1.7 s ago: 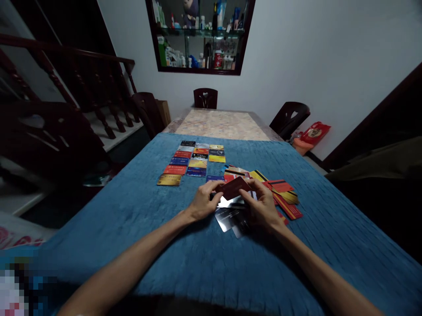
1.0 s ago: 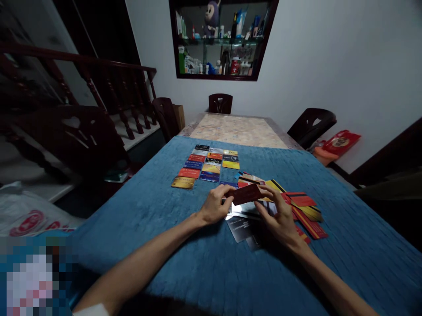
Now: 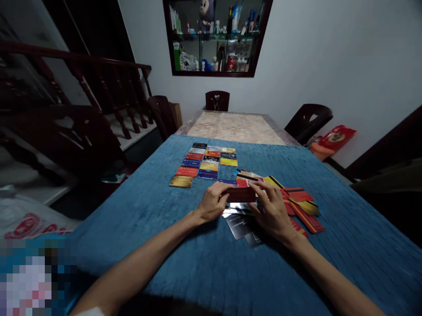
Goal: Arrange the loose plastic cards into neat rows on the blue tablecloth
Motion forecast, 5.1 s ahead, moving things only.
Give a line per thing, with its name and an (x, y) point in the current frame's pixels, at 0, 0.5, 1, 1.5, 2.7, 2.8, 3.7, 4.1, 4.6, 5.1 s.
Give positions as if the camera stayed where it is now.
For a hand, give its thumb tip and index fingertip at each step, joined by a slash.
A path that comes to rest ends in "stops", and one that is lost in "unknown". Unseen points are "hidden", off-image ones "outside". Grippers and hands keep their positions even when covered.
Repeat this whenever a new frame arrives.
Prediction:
dark red card: (242, 195) (240, 194) (234, 194) (209, 173) (193, 155) stops
left hand: (227, 195)/(235, 191) (226, 198)/(236, 185) (222, 199)/(231, 183) (199, 179)/(209, 166) (187, 159)/(193, 156) unknown
right hand: (250, 200)/(249, 182) (252, 199)/(248, 183) (244, 200)/(241, 182) (221, 182)/(217, 167) (200, 159)/(200, 156) (200, 160)/(199, 157) (202, 161)/(200, 159) (201, 159)/(200, 158) (211, 159)/(208, 154) (227, 166)/(222, 161)

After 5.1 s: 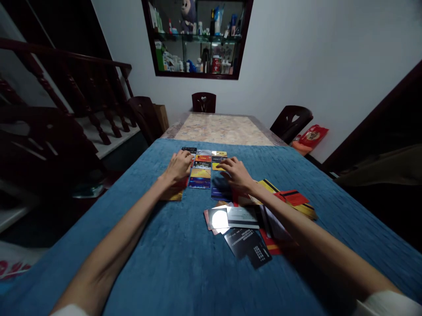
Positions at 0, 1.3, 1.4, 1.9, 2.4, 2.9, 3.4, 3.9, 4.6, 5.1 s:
silver-gray card: (243, 217) (241, 217) (241, 218) (239, 217) (240, 215) (238, 209) (237, 206) (235, 203) stops
left hand: (191, 163)/(195, 161) (238, 230)/(239, 214) (237, 230)/(238, 214) (235, 229)/(238, 218) (236, 226)/(239, 216) (228, 212)/(236, 208) (224, 210)/(234, 199) (221, 206)/(229, 197) (220, 205)/(228, 196) (221, 210)/(229, 194)
right hand: (221, 173)/(215, 167) (248, 231)/(241, 213) (248, 232)/(240, 213) (247, 229)/(239, 216) (249, 226)/(240, 216) (250, 211)/(244, 210) (250, 210)/(240, 198) (248, 212)/(244, 193) stops

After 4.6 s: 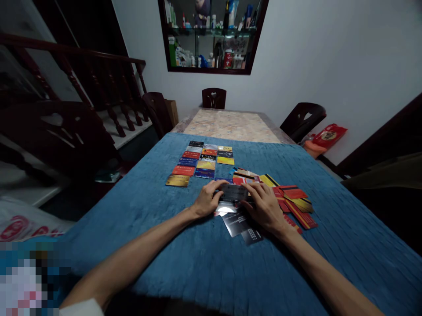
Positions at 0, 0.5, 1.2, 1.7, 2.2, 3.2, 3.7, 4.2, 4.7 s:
silver-gray card: (234, 193) (232, 192) (220, 173) (202, 152) (194, 147) stops
left hand: (221, 192)/(228, 184) (221, 196)/(229, 183) (211, 180)/(218, 170) (193, 156)/(199, 152) (188, 151)/(193, 149) (188, 151)/(192, 150) stops
right hand: (243, 199)/(239, 183) (243, 198)/(240, 183) (229, 183)/(226, 169) (209, 159)/(207, 153) (202, 152)/(201, 151) (201, 153)/(200, 153) (202, 153)/(200, 153) (202, 153)/(200, 153) (207, 153)/(204, 151)

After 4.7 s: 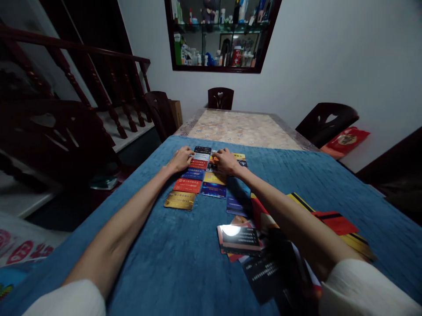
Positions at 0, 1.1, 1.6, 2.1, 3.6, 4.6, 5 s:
purple-gray card: (305, 256) (305, 256) (305, 256) (295, 252) (284, 237) (283, 227) (281, 225)
left hand: (193, 157)/(195, 156) (244, 214)/(249, 208) (293, 262)/(310, 260) (284, 260)/(290, 253) (267, 239)/(282, 232) (261, 232)/(281, 217) (259, 229)/(280, 215)
right hand: (217, 162)/(213, 158) (270, 201)/(267, 202) (304, 222)/(293, 223) (299, 236)/(289, 233) (305, 247)/(291, 239) (302, 240)/(299, 220) (297, 241)/(296, 223)

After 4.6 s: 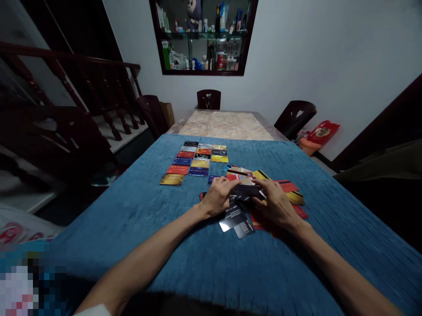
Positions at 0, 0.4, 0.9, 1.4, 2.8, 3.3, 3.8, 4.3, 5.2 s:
purple-gray card: (246, 190) (244, 190) (243, 187) (242, 187) (190, 147) stops
left hand: (229, 194)/(242, 182) (228, 191)/(241, 180) (230, 190)/(239, 178) (230, 190)/(237, 176) (182, 151)/(187, 147) stops
right hand: (254, 195)/(250, 180) (251, 195)/(248, 182) (250, 194)/(248, 178) (247, 194)/(245, 177) (199, 153)/(195, 151) (197, 152)/(195, 150) (196, 153)/(194, 152) (197, 153)/(195, 154) (199, 152)/(196, 150)

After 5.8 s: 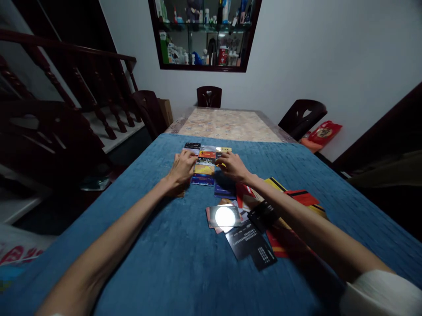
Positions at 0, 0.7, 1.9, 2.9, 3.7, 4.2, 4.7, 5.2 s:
black card: (262, 215) (262, 215) (262, 218) (257, 211) (254, 202) stops
left hand: (195, 163)/(199, 162) (240, 208)/(242, 204) (257, 227)/(259, 218) (245, 210)/(251, 208) (237, 200)/(245, 198) (236, 199)/(244, 195) (234, 199)/(242, 195) (232, 202)/(243, 190)
right hand: (220, 165)/(214, 165) (264, 196)/(257, 198) (273, 217)/(259, 209) (276, 210)/(264, 206) (272, 208)/(263, 194) (266, 208)/(260, 192) (265, 207)/(259, 195) (264, 211)/(264, 196)

